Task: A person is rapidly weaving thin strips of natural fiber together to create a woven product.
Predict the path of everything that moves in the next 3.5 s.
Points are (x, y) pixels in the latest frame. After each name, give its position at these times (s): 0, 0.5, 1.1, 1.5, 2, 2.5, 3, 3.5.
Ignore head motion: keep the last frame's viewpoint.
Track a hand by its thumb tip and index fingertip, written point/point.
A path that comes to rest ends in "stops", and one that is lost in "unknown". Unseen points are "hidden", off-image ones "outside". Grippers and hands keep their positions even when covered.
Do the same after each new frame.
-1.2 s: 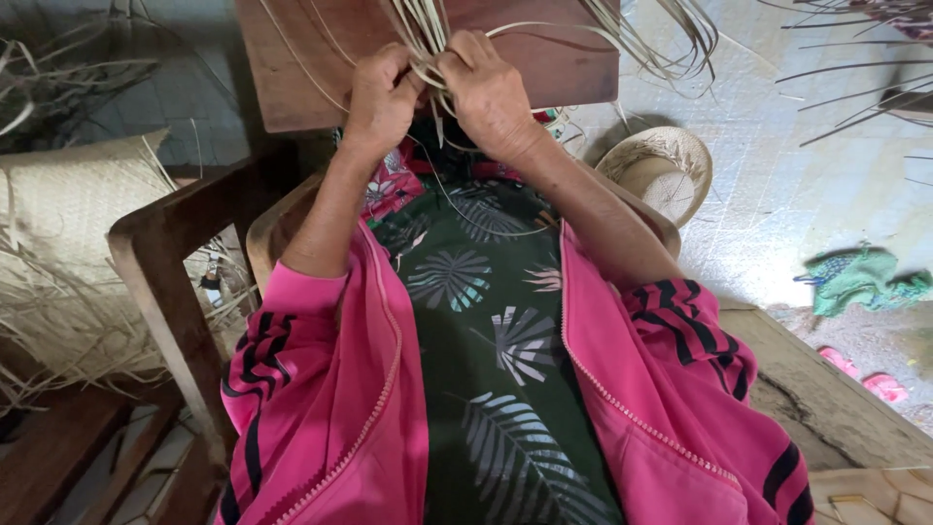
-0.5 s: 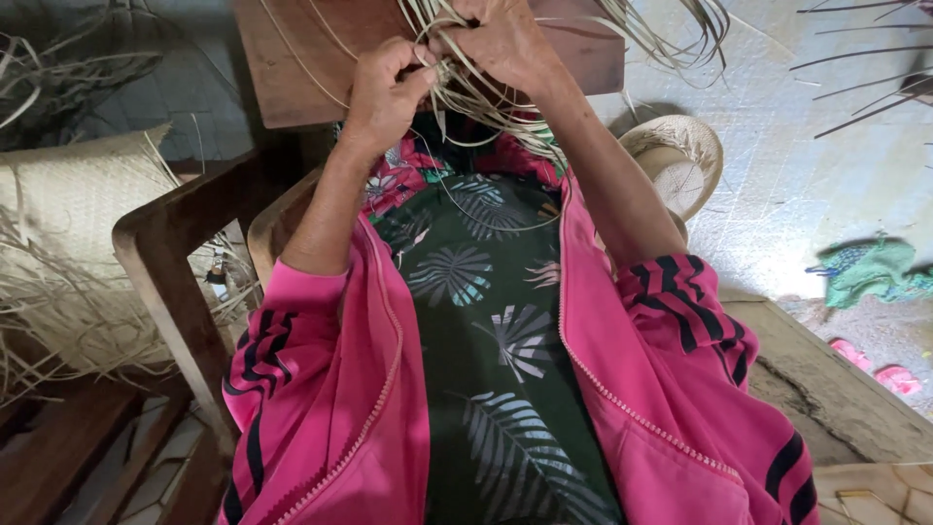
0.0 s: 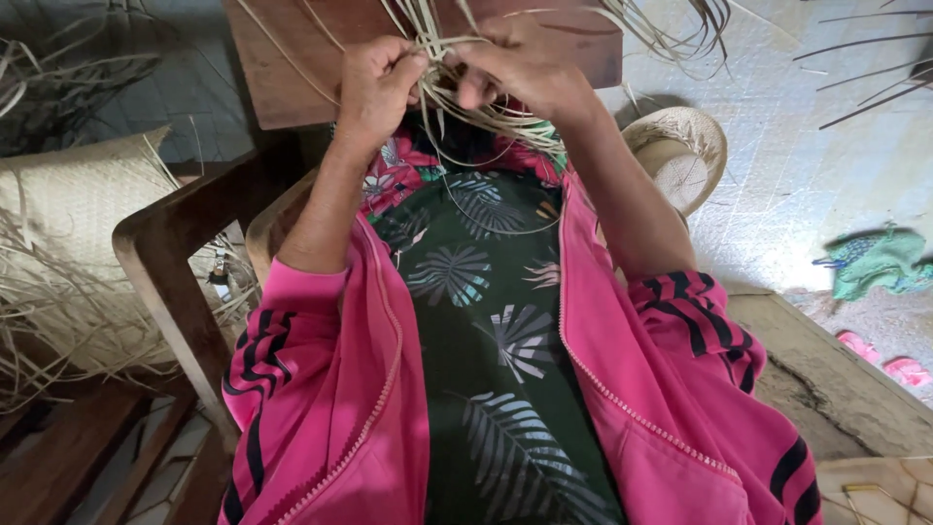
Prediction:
left hand: (422, 57)/(430, 68) (426, 54)/(420, 70) (423, 76)/(436, 69) (420, 70)/(425, 77) (420, 69)/(428, 72) (428, 71)/(421, 77) (429, 66)/(411, 92) (418, 69)/(417, 77)
right hand: (449, 52)/(453, 87) (443, 37)/(455, 46) (442, 99)/(460, 101) (453, 84)/(455, 86) (449, 83)/(450, 89) (455, 73)/(467, 85) (459, 53)/(481, 59) (444, 95)/(455, 97)

